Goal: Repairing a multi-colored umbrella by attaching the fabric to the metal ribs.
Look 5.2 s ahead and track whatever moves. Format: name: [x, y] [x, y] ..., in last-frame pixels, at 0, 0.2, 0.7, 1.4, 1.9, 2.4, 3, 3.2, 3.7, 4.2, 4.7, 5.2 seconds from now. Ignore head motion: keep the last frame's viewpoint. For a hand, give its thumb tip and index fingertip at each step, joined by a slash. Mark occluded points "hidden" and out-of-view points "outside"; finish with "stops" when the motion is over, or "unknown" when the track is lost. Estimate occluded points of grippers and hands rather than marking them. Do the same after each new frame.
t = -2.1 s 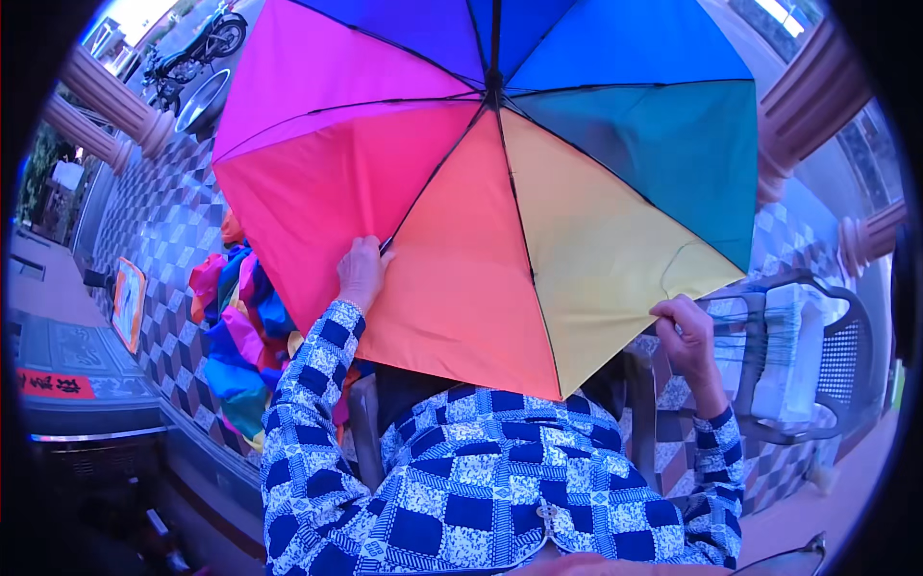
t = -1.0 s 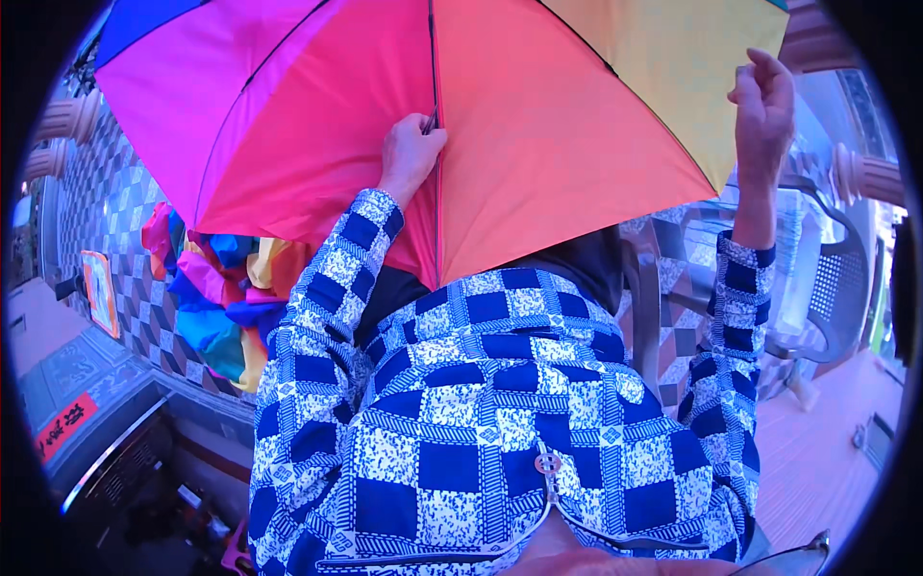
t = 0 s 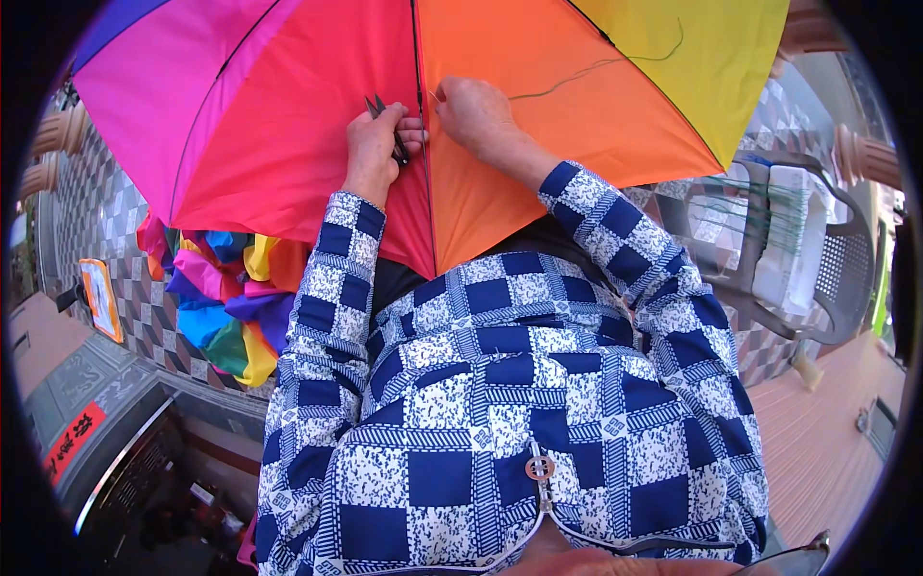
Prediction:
small black thread snips: [388, 130] [388, 129] [390, 129] [392, 117] [386, 105] [375, 115] [380, 116] [382, 116] [390, 113] [390, 108] [390, 116] [398, 129]
needle with dark thread: [434, 98] [430, 104] [430, 106] [424, 96] [417, 99] [409, 100] [415, 100] [416, 99] [427, 98] [484, 64] [610, 30] [447, 90]
left hand: [395, 104]/[403, 111] [396, 103]/[404, 109] [398, 103]/[406, 108] [413, 98]/[416, 98] [408, 93]/[414, 98] [390, 99]/[400, 103] [400, 99]/[407, 103] [402, 98]/[408, 103] [415, 98]/[417, 103] [412, 97]/[412, 102] [404, 101]/[409, 106] [404, 105]/[411, 109]
right hand: [442, 104]/[444, 100] [442, 109]/[444, 108] [439, 103]/[441, 105] [432, 97]/[429, 92] [430, 105]/[437, 105] [428, 111]/[437, 113] [433, 114]/[436, 112] [433, 114]/[436, 111] [436, 114]/[440, 113] [494, 59]/[494, 61] [657, 2]/[647, 4] [458, 93]/[459, 92]

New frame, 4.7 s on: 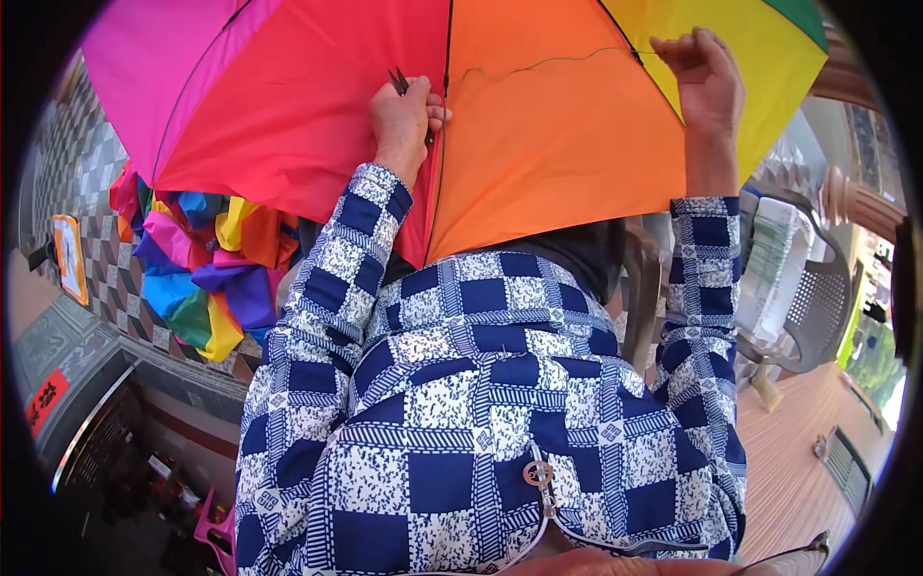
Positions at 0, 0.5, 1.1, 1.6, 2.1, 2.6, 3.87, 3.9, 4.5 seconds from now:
rainbow umbrella: [450, 58] [454, 58] [452, 66] [452, 68] [455, 68] [454, 68] [454, 73] stops
needle with dark thread: [649, 52] [470, 75] [459, 88] [455, 90] [450, 90] [440, 84] [441, 85] [441, 85] [450, 89]
right hand: [702, 38]/[692, 38] [482, 80]/[482, 79] [473, 92]/[472, 89] [470, 90]/[467, 86] [457, 90]/[451, 85] [477, 92]/[481, 83] [455, 105]/[460, 115] stops

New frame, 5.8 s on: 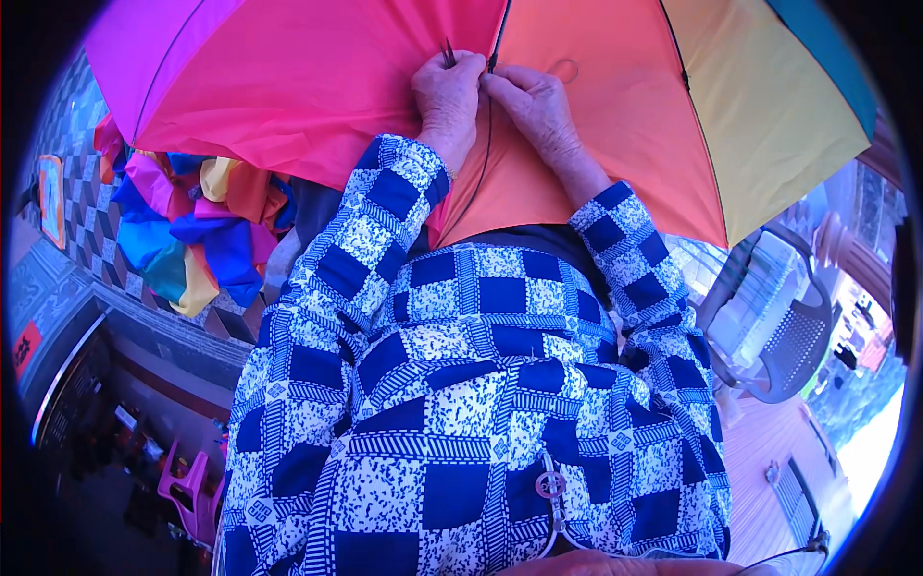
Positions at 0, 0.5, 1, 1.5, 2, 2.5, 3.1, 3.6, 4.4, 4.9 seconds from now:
small black thread snips: [448, 59] [457, 57] [459, 57] [455, 57] [449, 59] [450, 58] [449, 58] [448, 58] [436, 59] [466, 52]
needle with dark thread: [487, 60] [505, 59] [505, 66] [499, 62] [497, 63] [497, 64] [497, 64] [496, 63] [741, 75] [785, 84]
right hand: [490, 80]/[487, 82] [528, 74]/[526, 67] [518, 96]/[514, 96] [511, 63]/[513, 59] [555, 72]/[554, 68] [518, 70]/[520, 68] [531, 68]/[533, 56] [514, 64]/[511, 59] [747, 82]/[740, 74] [779, 93]/[766, 77]

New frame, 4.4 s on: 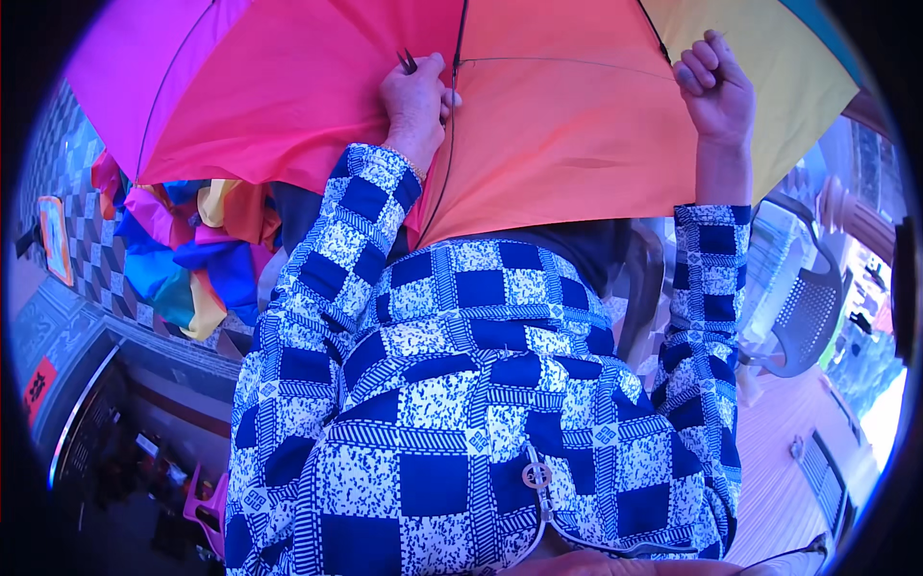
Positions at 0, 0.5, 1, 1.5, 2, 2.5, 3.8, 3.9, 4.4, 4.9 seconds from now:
rainbow umbrella: [461, 50] [469, 43] [474, 35] [468, 41] [474, 42] [474, 47] [459, 47] stops
small black thread snips: [408, 65] [436, 55] [467, 65] [458, 64] [433, 36] [421, 36] [427, 48] stops
needle with dark thread: [712, 40] [759, 44] [794, 78] [793, 73] [475, 36] [462, 28] [662, 51] [661, 47] [684, 55] [697, 55]
left hand: [438, 56]/[441, 64] [454, 56]/[445, 60] [469, 73]/[465, 52] [463, 69]/[459, 59] [465, 39]/[462, 40] [456, 34]/[453, 37] [440, 51]/[430, 54] [437, 50]/[427, 53] [441, 54]/[427, 55] [441, 57]/[426, 51]
right hand: [720, 47]/[711, 40] [755, 54]/[739, 39] [789, 88]/[775, 69] [801, 80]/[787, 63] [502, 88]/[492, 71] [467, 57]/[464, 53] [680, 46]/[675, 52] [682, 43]/[676, 47] [694, 55]/[690, 57] [701, 58]/[700, 64]

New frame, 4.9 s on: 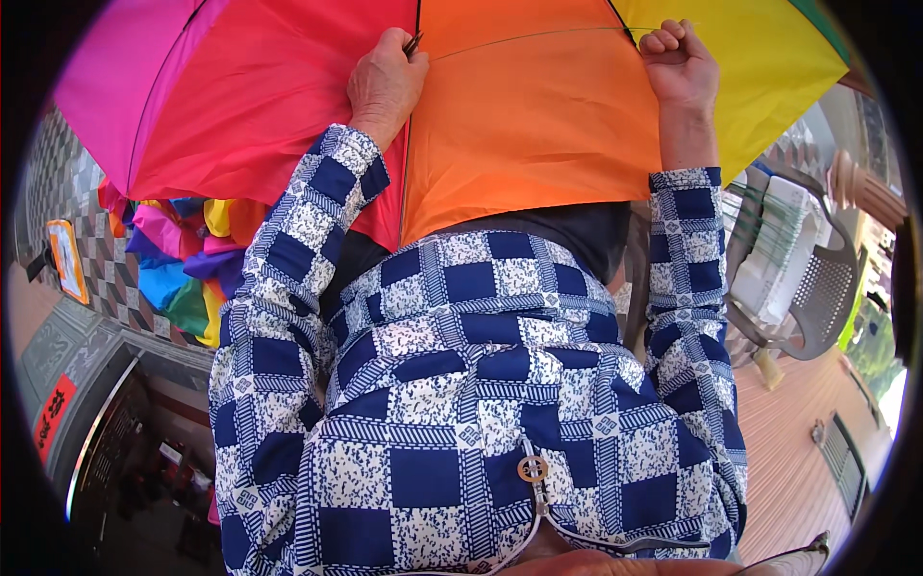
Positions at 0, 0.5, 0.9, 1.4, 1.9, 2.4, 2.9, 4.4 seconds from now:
small black thread snips: [411, 46] [419, 52] [419, 52] [419, 55] [415, 54] [429, 58] [389, 38] [401, 32]
needle with dark thread: [682, 23] [690, 14] [715, 16] [763, 32] [787, 27] [796, 19] [492, 24] [440, 35]
left hand: [422, 52]/[407, 48] [424, 62]/[403, 48] [424, 67]/[402, 47] [424, 69]/[402, 54] [434, 55]/[416, 44] [442, 61]/[433, 54] [418, 36]/[415, 44] [435, 28]/[428, 30]
right hand: [686, 26]/[687, 32] [693, 17]/[689, 25] [718, 19]/[718, 27] [762, 41]/[766, 47] [790, 28]/[788, 34] [799, 23]/[798, 30] [577, 10]/[571, 8] [441, 39]/[441, 38]

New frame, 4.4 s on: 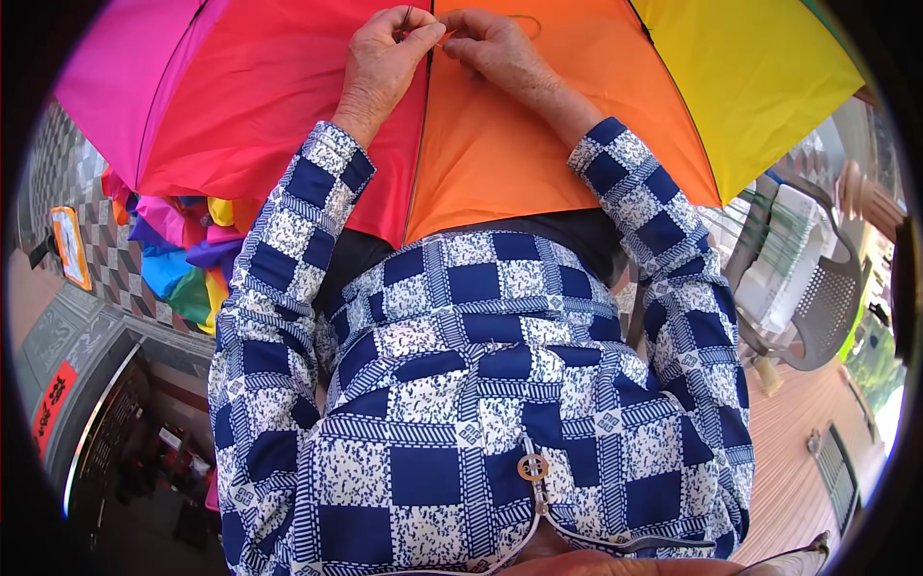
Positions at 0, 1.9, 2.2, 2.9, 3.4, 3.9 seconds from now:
small black thread snips: [402, 26] [383, 28] [380, 28] [374, 27] [374, 26] [406, 40]
needle with dark thread: [443, 29] [426, 29] [425, 28] [423, 17] [408, 11] [696, 37]
left hand: [437, 22]/[430, 24] [418, 22]/[413, 30] unknown
right hand: [444, 33]/[444, 32] [435, 35]/[433, 38] [435, 32]/[435, 34] [446, 17]/[444, 23] [529, 1]/[531, 10] [707, 42]/[698, 43]

